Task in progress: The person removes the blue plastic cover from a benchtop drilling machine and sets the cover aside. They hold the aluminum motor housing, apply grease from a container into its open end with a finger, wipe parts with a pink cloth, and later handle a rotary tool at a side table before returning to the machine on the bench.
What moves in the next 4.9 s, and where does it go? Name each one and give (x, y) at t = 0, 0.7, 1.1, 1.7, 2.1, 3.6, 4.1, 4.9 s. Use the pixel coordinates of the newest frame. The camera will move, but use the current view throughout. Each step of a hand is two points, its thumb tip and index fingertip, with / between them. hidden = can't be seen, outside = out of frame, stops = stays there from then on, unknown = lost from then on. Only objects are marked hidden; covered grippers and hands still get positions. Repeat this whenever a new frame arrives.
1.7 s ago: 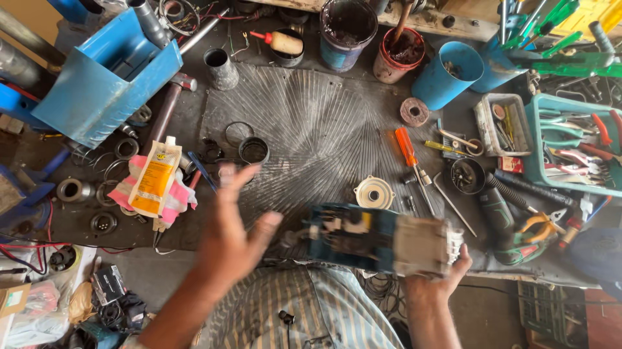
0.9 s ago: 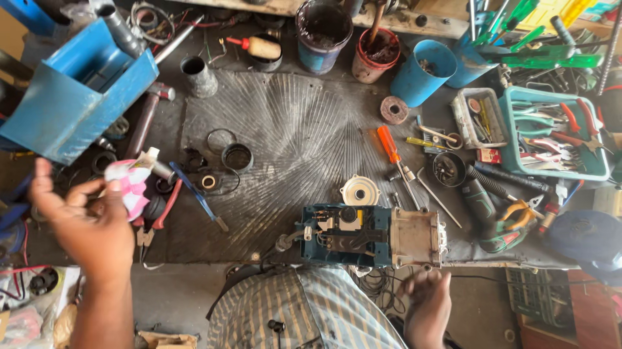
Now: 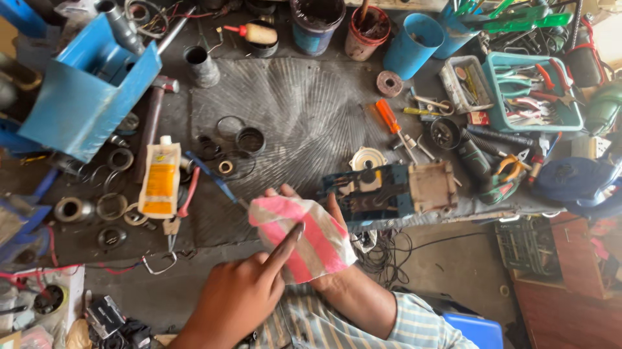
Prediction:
pink and white cloth: (303, 238) (333, 337) (311, 299) (287, 302) (288, 298) (396, 275) (492, 174) (483, 168)
left hand: (276, 282)/(288, 234) (262, 327)/(283, 312) (316, 293)/(334, 250) (285, 259)/(298, 270) (261, 261)/(303, 274) (372, 316)/(381, 280) (442, 215)/(476, 191) (465, 209)/(468, 200)
right hand: (330, 195)/(284, 190) (424, 251)/(370, 279) (348, 315)/(363, 222) (290, 299)/(317, 264) (314, 301)/(343, 280) (437, 334)/(328, 272) (450, 238)/(475, 174) (409, 209)/(415, 166)

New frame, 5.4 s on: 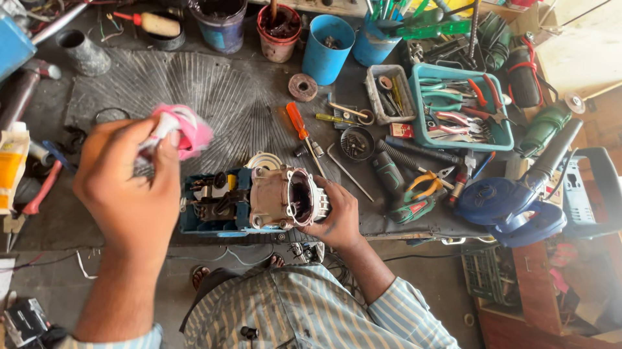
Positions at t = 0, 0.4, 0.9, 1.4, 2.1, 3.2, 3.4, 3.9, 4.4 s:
blue power tool body with aluminum housing: (253, 201) (256, 201) (259, 199) (211, 194) (221, 191) (259, 190) (258, 195) (252, 193) (252, 193)
pink and white cloth: (178, 133) (283, 181) (269, 211) (154, 196) (182, 182) (168, 205) (202, 241) (271, 299) (226, 237)
left hand: (175, 139)/(172, 127) (298, 218)/(285, 172) (249, 249)/(258, 240) (172, 206)/(157, 190) (210, 201)/(173, 181) (131, 198)/(151, 184) (159, 219)/(184, 221) (250, 301)/(282, 277) (234, 296)/(231, 281)
right hand: (292, 222)/(315, 178) (293, 224)/(315, 178) (309, 225)/(316, 182) (251, 242)/(269, 189) (251, 233)/(272, 184) (302, 223)/(319, 187) (303, 236)/(321, 189) (265, 291)/(255, 274) (212, 213)/(203, 237)

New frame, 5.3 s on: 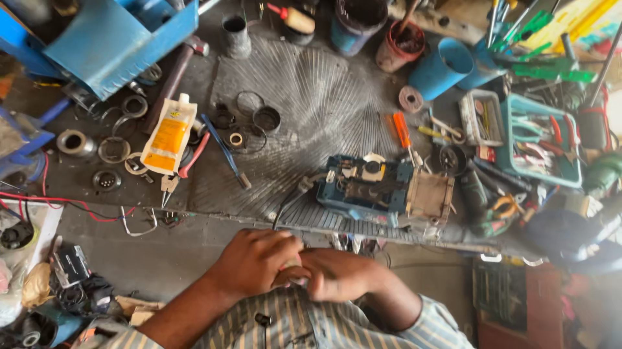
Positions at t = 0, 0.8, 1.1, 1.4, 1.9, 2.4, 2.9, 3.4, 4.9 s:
pink and white cloth: (294, 271) (225, 142) (253, 116) (258, 126) (308, 231) (329, 242) (346, 221) (349, 218) hidden
thin black O-ring: (249, 140) (249, 140) (249, 140) (249, 140) (272, 168) (301, 202) (332, 239) (342, 236) hidden
left hand: (311, 274)/(300, 242) (226, 135)/(223, 135) (264, 128)/(256, 104) (253, 127)/(262, 116) (296, 229)/(308, 217) (303, 241)/(316, 227) (317, 224)/(331, 214) (328, 222)/(333, 211) unknown
right hand: (305, 288)/(284, 288) (296, 281)/(300, 240) (287, 258)/(292, 227) (280, 253)/(286, 228) (299, 238)/(311, 230) (310, 259)/(313, 252) (334, 255)/(332, 262) (353, 256)/(349, 266) (334, 325)/(328, 311)

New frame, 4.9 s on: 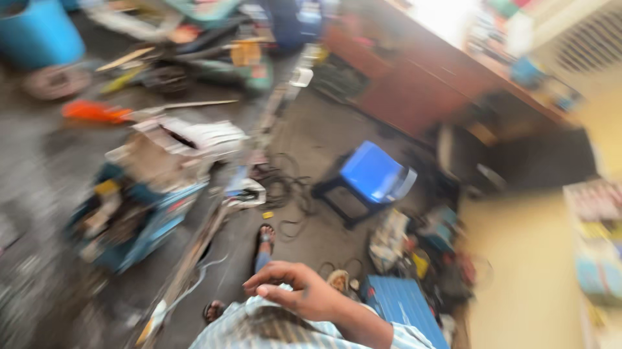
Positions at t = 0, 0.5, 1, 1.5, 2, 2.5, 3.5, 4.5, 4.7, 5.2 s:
right hand: (259, 292)/(248, 289) (299, 266)/(288, 275) (336, 199)/(319, 180) (339, 152)/(310, 153) (287, 194)/(273, 189) (263, 255)/(248, 240) (437, 130)/(412, 113) (400, 58)/(379, 63) (406, 39)/(386, 43) (453, 11)/(434, 16)

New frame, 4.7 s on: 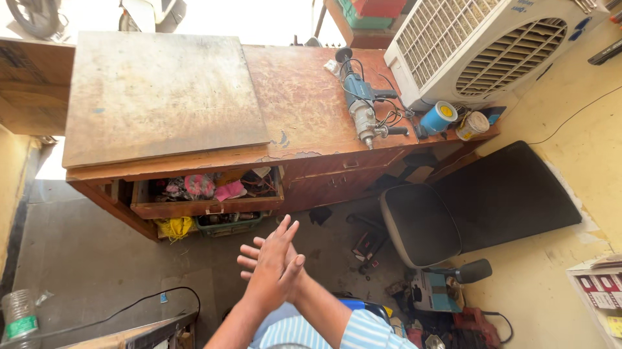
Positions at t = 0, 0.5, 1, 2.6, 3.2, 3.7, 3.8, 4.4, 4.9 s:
black tool-holder assembly with loop handle: hidden (301, 44) (301, 44) (293, 43) (293, 20) (344, 57) (362, 89) (391, 322) outside
left hand: (302, 256)/(294, 223) (295, 190)/(285, 166) (315, 90)/(305, 77) (281, 86)/(276, 85) (280, 60)/(276, 56) (286, 55)/(279, 46) unknown
right hand: (280, 230)/(256, 241) (319, 147)/(296, 151) (327, 86)/(329, 66) (291, 34)/(290, 34) (307, 14)/(299, 15) (372, 44)/(367, 33) (388, 82)/(381, 71) (388, 331)/(400, 316) outside

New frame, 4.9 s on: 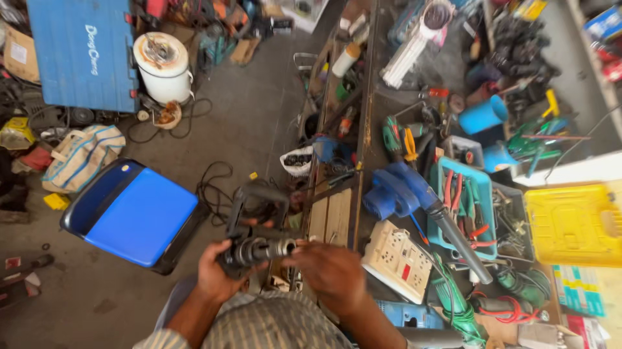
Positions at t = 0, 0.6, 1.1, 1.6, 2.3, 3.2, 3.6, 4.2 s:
blue power tool body with aluminum housing: (418, 37) (418, 37) (418, 37) (418, 48) outside outside outside outside
black tool-holder assembly with loop handle: (258, 233) (340, 129) (373, 81) (354, 97) (414, 49) (408, 64) (409, 68) (416, 71)
left hand: (227, 234)/(256, 218) (303, 134)/(330, 139) (351, 93)/(349, 120) (390, 102)/(394, 106) outside (417, 14)/(457, 27) (419, 17)/(458, 28) (419, 17)/(465, 24)
right hand: (294, 264)/(295, 258) (329, 236)/(338, 220) (360, 87)/(367, 96) (337, 113)/(339, 115) (385, 47)/(395, 53) (383, 49)/(391, 61) (383, 48)/(385, 62) (389, 56)/(408, 69)

